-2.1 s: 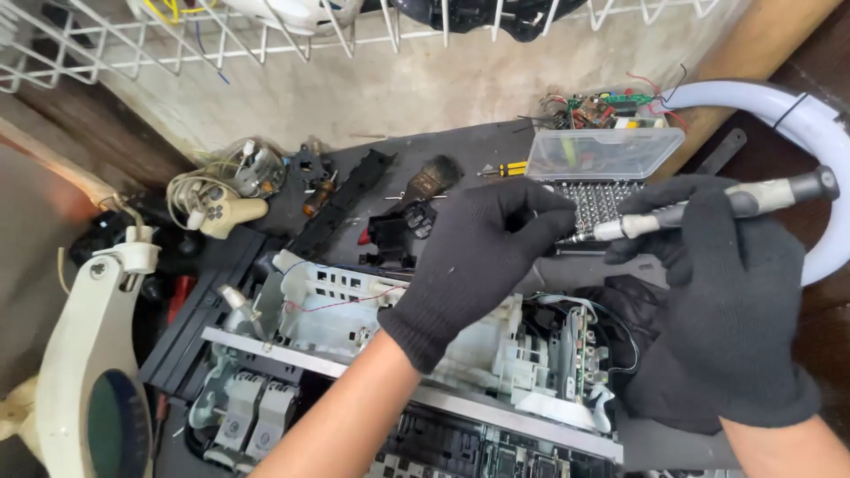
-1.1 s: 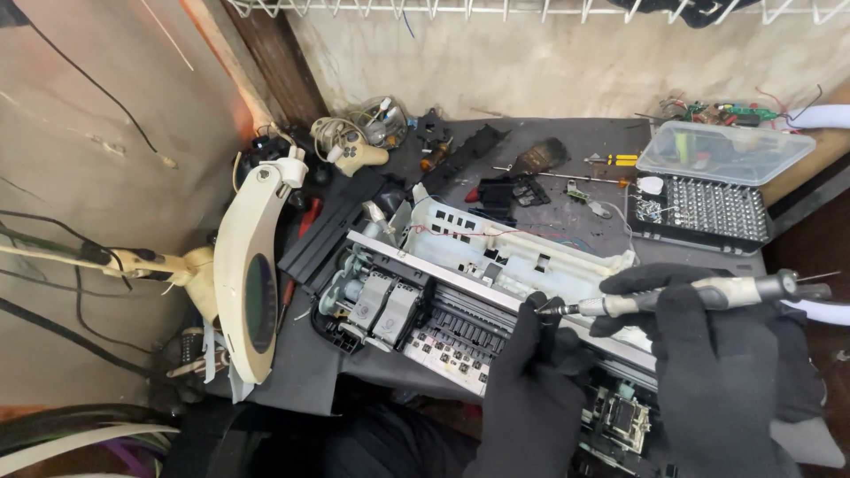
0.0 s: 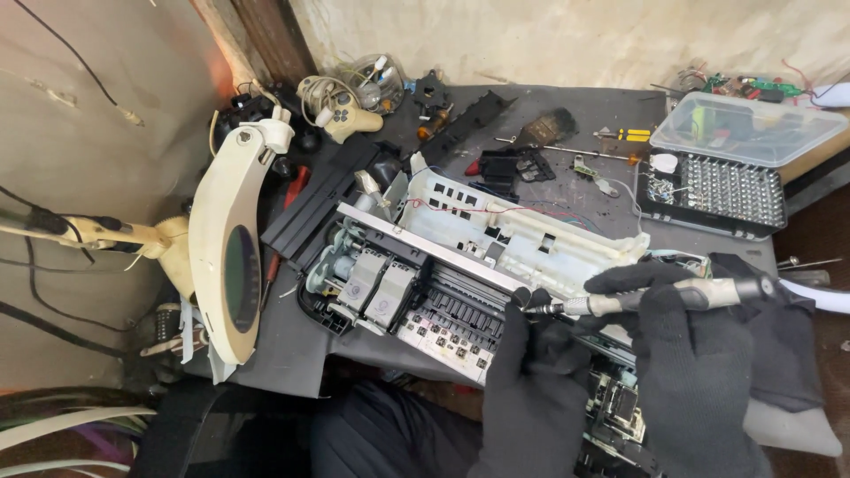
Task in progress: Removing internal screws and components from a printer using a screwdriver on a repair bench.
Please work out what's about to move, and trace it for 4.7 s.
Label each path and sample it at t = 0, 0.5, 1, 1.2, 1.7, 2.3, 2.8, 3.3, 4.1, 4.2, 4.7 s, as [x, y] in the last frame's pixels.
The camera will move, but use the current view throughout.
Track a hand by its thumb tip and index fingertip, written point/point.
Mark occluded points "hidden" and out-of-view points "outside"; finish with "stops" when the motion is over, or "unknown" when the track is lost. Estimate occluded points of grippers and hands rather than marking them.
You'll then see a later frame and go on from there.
grey precision screwdriver: [653, 300] [643, 306] [645, 303] [653, 295] [673, 288] [699, 286] [686, 293] [693, 294] [682, 294] [676, 298] [645, 327]
left hand: [512, 313]/[529, 322] [511, 321]/[518, 311] [526, 329]/[531, 308] [542, 336]/[534, 305] [533, 330]/[520, 305] [491, 345]/[489, 330] [581, 340]/[548, 311] [563, 325]/[570, 308] [449, 340]/[452, 333] [447, 354]/[452, 346] [381, 410]/[389, 414]
right hand: [652, 280]/[607, 287] [641, 290]/[603, 292] [658, 272]/[608, 287] [669, 273]/[620, 288] [695, 263]/[635, 276] [701, 263]/[654, 280] [675, 271]/[633, 285] [682, 272]/[643, 282] [668, 269]/[624, 290] [665, 282]/[620, 303] [613, 337]/[602, 360]

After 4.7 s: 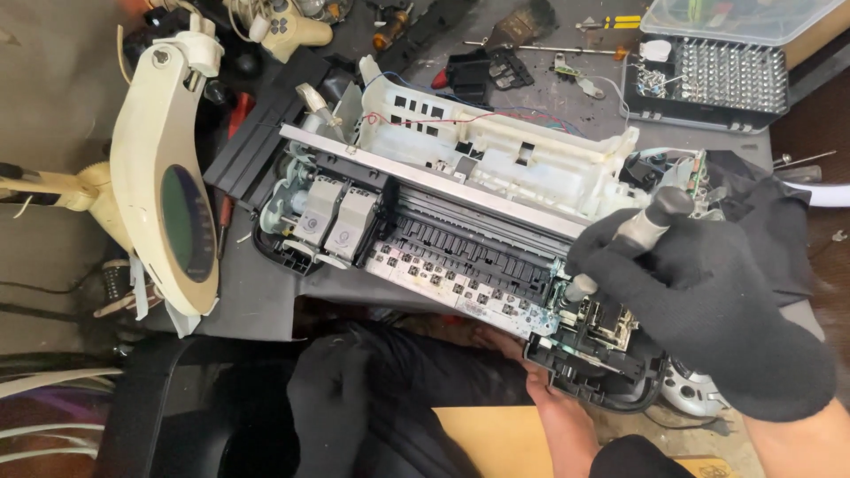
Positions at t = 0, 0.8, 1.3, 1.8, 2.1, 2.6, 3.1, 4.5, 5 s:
grey precision screwdriver: [631, 239] [607, 269] [601, 281] [596, 276] [584, 271] [571, 266] [579, 265] [570, 298] [580, 291]
left hand: [357, 354]/[367, 357] [511, 341]/[498, 290] [516, 333]/[510, 282] [557, 311]/[571, 296] [564, 316]/[565, 312] [561, 322]/[546, 330] [559, 318]/[535, 334] [556, 332]/[573, 300] [557, 333]/[554, 318]
right hand: [595, 253]/[584, 280] [574, 294]/[578, 305] [557, 306]/[556, 298] [531, 308]/[534, 313] [593, 273]/[603, 183] [574, 280]/[553, 201] [589, 262]/[559, 199] [567, 308]/[522, 235] [573, 302]/[526, 216]

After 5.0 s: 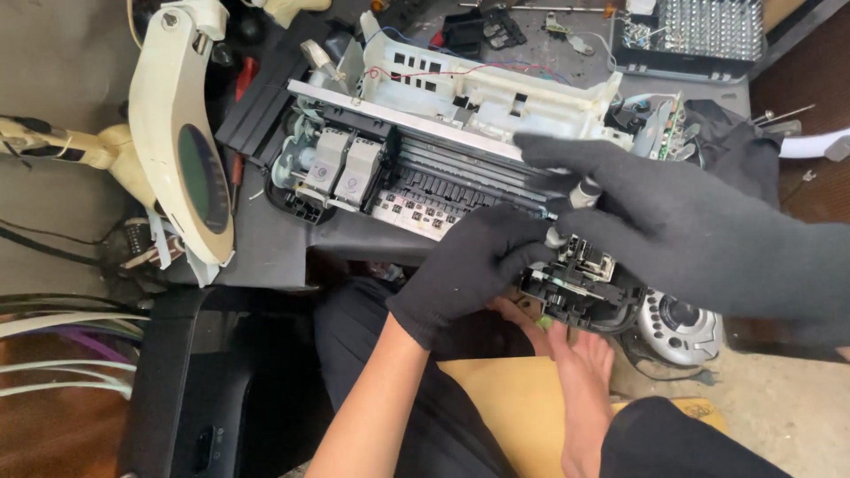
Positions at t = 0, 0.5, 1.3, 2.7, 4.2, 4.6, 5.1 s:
grey precision screwdriver: [574, 207] [578, 195] [577, 195] [575, 198] [570, 213] [570, 215] [560, 220]
left hand: [553, 253]/[550, 245] [554, 247]/[547, 247] [564, 269]/[581, 232] [556, 249]/[569, 207] [569, 265]/[556, 246] [567, 255]/[560, 251] [506, 235]/[506, 210]
right hand: [568, 215]/[526, 146] [555, 199]/[555, 130] [552, 209]/[596, 171] [571, 219]/[574, 133] [561, 223]/[543, 178] [573, 227]/[551, 179] [553, 235]/[523, 203]

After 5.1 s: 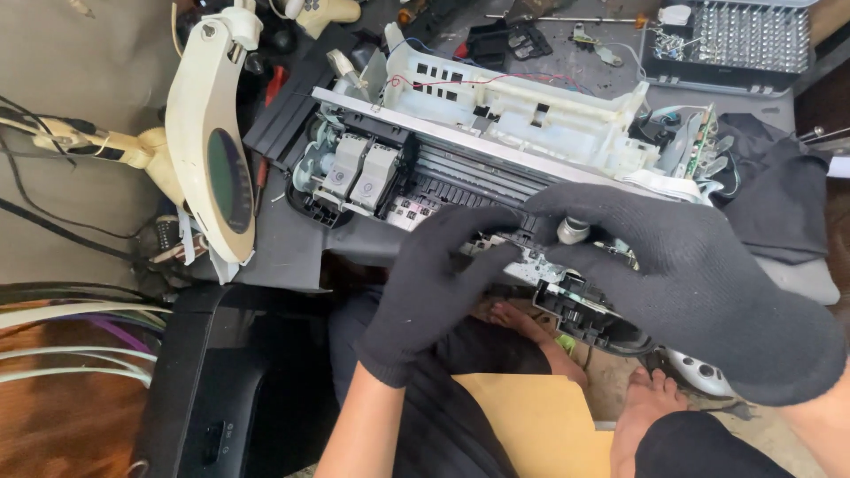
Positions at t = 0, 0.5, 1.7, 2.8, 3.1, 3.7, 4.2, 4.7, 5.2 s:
grey precision screwdriver: [570, 234] [564, 177] [590, 138] [577, 148] stops
print carriage with two grey ink cartridges: [360, 171] [363, 170] [504, 227] [508, 231] stops
left hand: [515, 247]/[517, 221] [381, 183]/[295, 151] [462, 269]/[445, 224] [418, 256]/[433, 248] [418, 264]/[428, 255] [426, 225]/[432, 263] [411, 236]/[428, 268] [548, 270]/[462, 214] [544, 262]/[454, 209]
right hand: [563, 249]/[531, 214] [547, 193]/[559, 111] [608, 107]/[590, 133] [585, 115]/[622, 97] [591, 116]/[607, 111] [587, 122]/[577, 139] [582, 116]/[614, 100] [586, 115]/[622, 98] [589, 109]/[617, 94]

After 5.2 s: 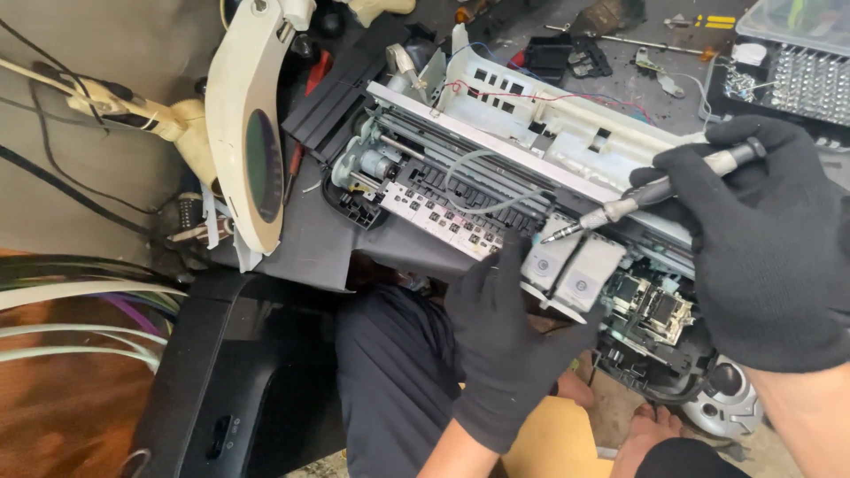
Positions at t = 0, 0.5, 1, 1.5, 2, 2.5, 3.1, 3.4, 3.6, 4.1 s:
grey precision screwdriver: [656, 193] [660, 189] [665, 190] [703, 190] [713, 201] [836, 201] outside [843, 261] [846, 258] outside
print carriage with two grey ink cartridges: [570, 263] [579, 271] [570, 265] [450, 201] [378, 163] [381, 157] [375, 161] stops
left hand: [599, 299]/[512, 232] [605, 332]/[528, 246] [586, 313]/[520, 245] [469, 238]/[417, 199] [405, 199]/[350, 170] [447, 208]/[410, 172] [680, 241]/[685, 203] [655, 223]/[685, 198] [657, 221]/[684, 197] [813, 165]/[816, 144]
right hand: [680, 148]/[711, 136] [689, 147]/[721, 131] [694, 150]/[727, 133] [723, 165]/[758, 136] [738, 173]/[771, 137] [620, 438]/[634, 409] [616, 451]/[651, 416] [609, 456]/[638, 417] [607, 463]/[629, 418] [640, 407]/[656, 391]

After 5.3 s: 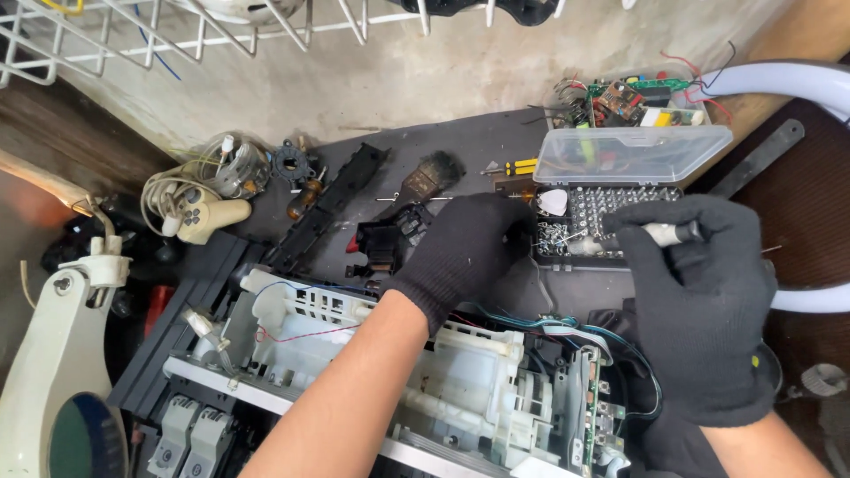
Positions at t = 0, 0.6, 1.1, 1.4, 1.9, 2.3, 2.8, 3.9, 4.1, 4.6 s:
grey precision screwdriver: [627, 239] [651, 234] [670, 231] [682, 234] [671, 240] [654, 247] [635, 275] [625, 265] [621, 275] [684, 319]
left hand: [517, 246]/[530, 239] [522, 245]/[533, 241] [541, 256]/[536, 257] [539, 252]/[543, 252] [536, 256]/[539, 257] [523, 255]/[524, 250] [516, 242]/[523, 233] [590, 257]/[575, 261] [577, 257]/[575, 260] [518, 228]/[524, 226]
right hand: [630, 226]/[661, 215] [650, 219]/[699, 209] [689, 215]/[732, 209] [706, 221]/[748, 222] [687, 228]/[741, 218] [649, 227]/[698, 229] [636, 281]/[636, 290] [646, 277]/[623, 289] [623, 380]/[610, 278] [692, 353]/[662, 343]

